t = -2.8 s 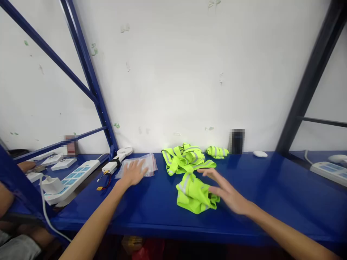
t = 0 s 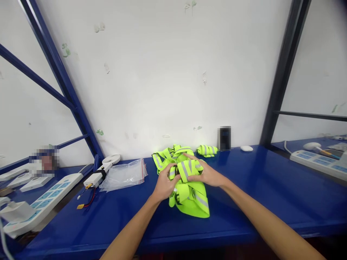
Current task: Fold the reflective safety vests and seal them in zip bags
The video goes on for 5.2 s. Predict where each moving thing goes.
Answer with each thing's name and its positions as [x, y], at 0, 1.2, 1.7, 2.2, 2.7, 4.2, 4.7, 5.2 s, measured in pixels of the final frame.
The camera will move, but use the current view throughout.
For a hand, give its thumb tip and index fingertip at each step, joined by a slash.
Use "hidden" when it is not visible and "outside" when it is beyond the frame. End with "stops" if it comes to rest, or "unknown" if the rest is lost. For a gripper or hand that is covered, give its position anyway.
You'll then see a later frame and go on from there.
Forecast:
neon yellow reflective safety vest: [189, 186] [196, 195] [199, 180] [194, 183] [204, 183] [192, 188] [184, 183] [185, 188]
left hand: [181, 174]/[179, 165] [156, 195]/[155, 194] [193, 171]/[187, 168] [173, 158]/[165, 155] [176, 151]/[174, 151] unknown
right hand: [189, 179]/[184, 159] [260, 180]/[259, 180] [227, 170]/[218, 146] [218, 176]/[227, 179] [215, 165]/[212, 159] [180, 154]/[184, 145] [198, 138]/[198, 127] [197, 140]/[196, 131]

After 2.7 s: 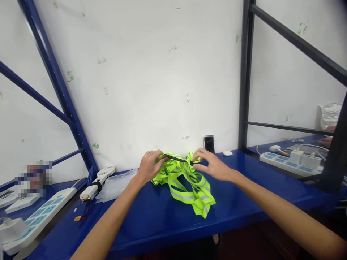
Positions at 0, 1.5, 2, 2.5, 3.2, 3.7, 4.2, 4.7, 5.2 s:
neon yellow reflective safety vest: [185, 181] [175, 182] [172, 184] [173, 188] [164, 160] [165, 194] [178, 185] [182, 169] [178, 161]
right hand: [194, 167]/[193, 163] [168, 160]/[171, 153] [183, 147]/[183, 138] [183, 149]/[181, 142] [176, 180]/[172, 180] [175, 179]/[171, 176] [181, 165]/[182, 158] [193, 158]/[196, 153] [195, 155]/[199, 150]

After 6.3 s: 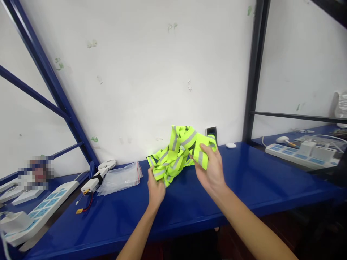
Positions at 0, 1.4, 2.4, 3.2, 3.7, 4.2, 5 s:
neon yellow reflective safety vest: [180, 152] [159, 176] [167, 175] [174, 173] [176, 180] [179, 169] [182, 171]
left hand: [163, 173]/[159, 166] [144, 155]/[138, 150] [152, 162]/[152, 158] [167, 174]/[169, 165] [165, 171]/[175, 162] [169, 170]/[175, 166] [185, 180]/[185, 184]
right hand: [201, 143]/[203, 139] [179, 192]/[169, 189] [174, 176]/[170, 171] [176, 167]/[175, 169] [176, 172]/[177, 174] [184, 157]/[183, 153] [192, 152]/[193, 152]

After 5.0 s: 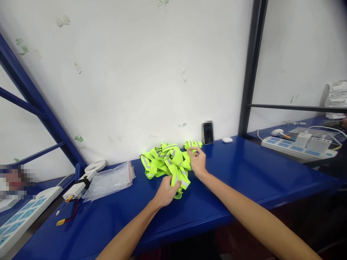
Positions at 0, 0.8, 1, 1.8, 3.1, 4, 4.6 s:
neon yellow reflective safety vest: [178, 170] [174, 183] [172, 187] [169, 171] [173, 174] [169, 179] [164, 184]
left hand: [181, 180]/[181, 184] [178, 190]/[182, 190] unknown
right hand: [188, 149]/[189, 149] [173, 177]/[173, 170] [173, 189]/[168, 166] [165, 167]/[164, 154] [168, 164]/[169, 162] [171, 194]/[161, 170] [174, 180]/[158, 182]

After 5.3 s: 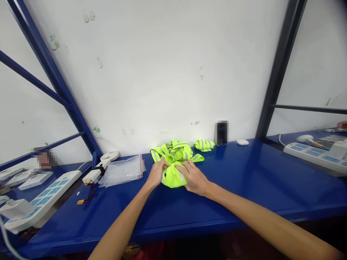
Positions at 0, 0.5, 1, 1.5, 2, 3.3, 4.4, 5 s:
neon yellow reflective safety vest: [175, 175] [181, 164] [186, 161] [184, 167] [177, 176] [183, 177] [181, 172] [179, 173]
clear plastic zip bag: hidden hidden [127, 169] [140, 166] [154, 166] [158, 169] [155, 172] [155, 174]
left hand: [165, 158]/[170, 167] [148, 165]/[144, 153] [147, 163]/[148, 158] [144, 159]/[149, 154] [151, 164]/[164, 163] [177, 182]/[183, 169] [173, 176]/[174, 170] [176, 181]/[175, 170]
right hand: [186, 178]/[175, 167] [186, 174]/[183, 157] [187, 171]/[187, 154] [184, 175]/[183, 158] [181, 188]/[175, 171] [186, 188]/[181, 170] [180, 178]/[176, 163] [183, 180]/[176, 170]

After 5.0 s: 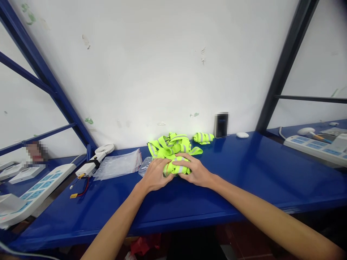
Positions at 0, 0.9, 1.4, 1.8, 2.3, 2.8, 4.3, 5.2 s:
neon yellow reflective safety vest: [176, 167] [177, 167] [176, 170] [174, 169] [177, 170] [175, 173] [169, 188] [167, 187]
clear plastic zip bag: [151, 168] [153, 168] [153, 170] [154, 170] [157, 171] [157, 173] [167, 190] [165, 189]
left hand: [173, 174]/[172, 163] [173, 172]/[173, 160] [176, 177]/[173, 161] [177, 174]/[175, 159] [180, 175]/[179, 159] [180, 175]/[179, 158] [176, 164]/[170, 175] [173, 161]/[173, 166]
right hand: [180, 173]/[173, 164] [177, 172]/[171, 166] [177, 177]/[173, 172] [177, 176]/[172, 174] [180, 168]/[180, 167] [178, 171]/[175, 168] [181, 165]/[186, 174] [179, 167]/[179, 171]

